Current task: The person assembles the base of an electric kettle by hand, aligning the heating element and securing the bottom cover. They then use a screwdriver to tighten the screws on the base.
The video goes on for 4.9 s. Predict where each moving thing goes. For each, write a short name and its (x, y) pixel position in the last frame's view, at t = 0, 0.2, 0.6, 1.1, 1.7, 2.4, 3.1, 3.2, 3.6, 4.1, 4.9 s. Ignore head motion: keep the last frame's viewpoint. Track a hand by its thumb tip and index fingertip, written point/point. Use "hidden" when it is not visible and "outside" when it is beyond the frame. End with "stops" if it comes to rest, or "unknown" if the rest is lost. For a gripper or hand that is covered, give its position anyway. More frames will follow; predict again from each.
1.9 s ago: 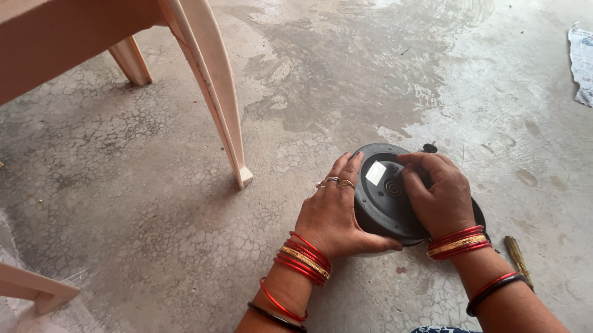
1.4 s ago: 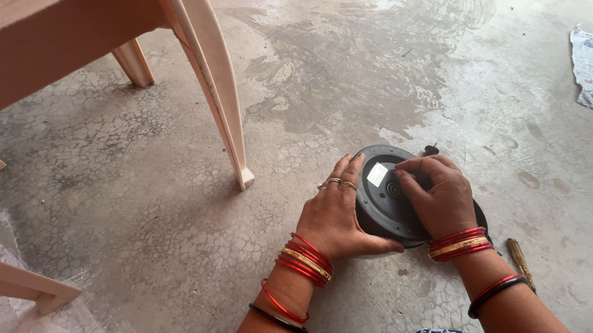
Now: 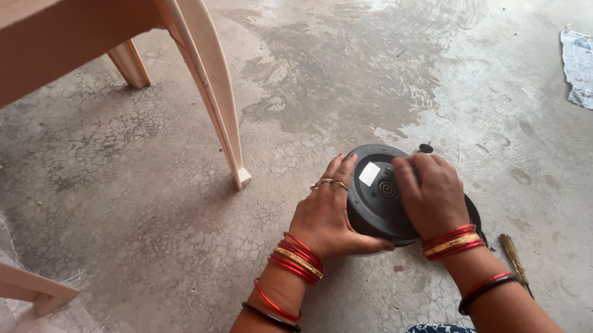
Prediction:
electric kettle with black bottom cover: (389, 194) (381, 193) (360, 199) (360, 198) (368, 204) (369, 202) (367, 200) stops
yellow tester screwdriver: (516, 264) (516, 264) (516, 264) (516, 264) (507, 256) (500, 250) (483, 133) (449, 134) (400, 141) (396, 141) (392, 140)
left hand: (387, 253)/(350, 153) (379, 251)/(340, 154) (376, 243)/(326, 145) (386, 245)/(338, 145) (391, 246)/(347, 150) (390, 247)/(349, 153) (394, 254)/(344, 160) (394, 253)/(343, 162) (394, 252)/(346, 165) stops
right hand: (398, 162)/(405, 169) (408, 164)/(403, 151) (383, 178)/(382, 151) (380, 174)/(383, 151) (480, 218)/(482, 207) (501, 262)/(509, 242) (461, 145)/(517, 84) (427, 140)/(487, 77) (390, 150)/(426, 95) (388, 148)/(420, 93) (382, 150)/(406, 96)

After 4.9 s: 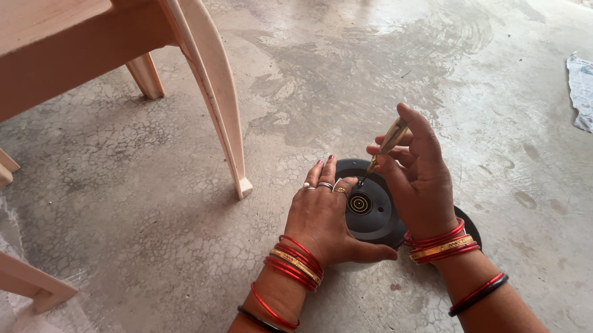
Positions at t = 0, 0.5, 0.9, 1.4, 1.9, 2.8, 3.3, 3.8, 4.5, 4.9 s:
yellow tester screwdriver: (385, 148) (380, 151) (375, 152) (378, 151) (370, 151) (374, 152) (369, 155) (374, 155) (371, 158) (367, 158)
right hand: (379, 160)/(403, 109) (374, 158)/(399, 110) (370, 157)/(386, 112) (377, 156)/(396, 108) (366, 161)/(381, 113) (371, 157)/(387, 113) (369, 160)/(380, 115) (368, 161)/(389, 107) (379, 152)/(381, 119) (374, 152)/(374, 118)

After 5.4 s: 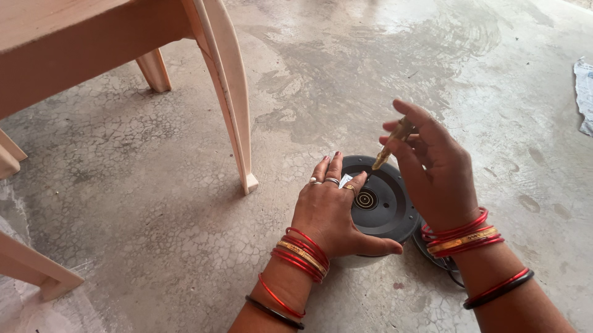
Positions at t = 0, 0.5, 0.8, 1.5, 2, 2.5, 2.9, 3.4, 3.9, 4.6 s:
right hand: (390, 142)/(395, 104) (395, 143)/(401, 106) (384, 149)/(390, 115) (381, 154)/(378, 114) (387, 147)/(387, 109) (381, 149)/(377, 115) (390, 147)/(391, 112) (385, 149)/(382, 115) (381, 150)/(386, 115) (392, 146)/(397, 105)

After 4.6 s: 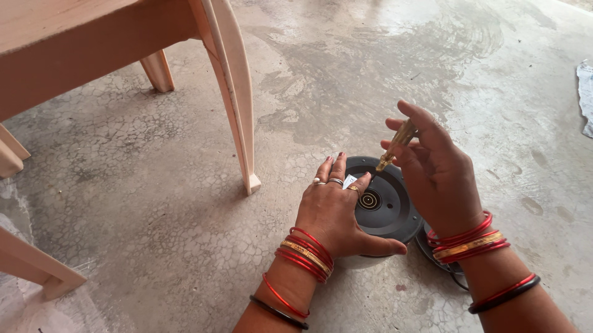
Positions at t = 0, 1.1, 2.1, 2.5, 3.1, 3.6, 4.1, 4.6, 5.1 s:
electric kettle with black bottom cover: (371, 206) (369, 206) (370, 207) (373, 206) (375, 208) (379, 208) stops
yellow tester screwdriver: (395, 148) (397, 152) (412, 158) (412, 158) (414, 151) (402, 146) (402, 147) (395, 148) (400, 150)
left hand: (400, 259)/(363, 175) (399, 259)/(360, 172) (402, 260)/(367, 178) (407, 258)/(367, 163) (400, 263)/(364, 161) (408, 264)/(356, 157) (408, 263)/(356, 160) stops
right hand: (396, 148)/(402, 107) (396, 158)/(401, 119) (416, 153)/(426, 120) (417, 156)/(423, 129) (425, 143)/(443, 111) (405, 148)/(414, 108) (407, 148)/(414, 109) (401, 146)/(393, 111) (381, 144)/(412, 120)

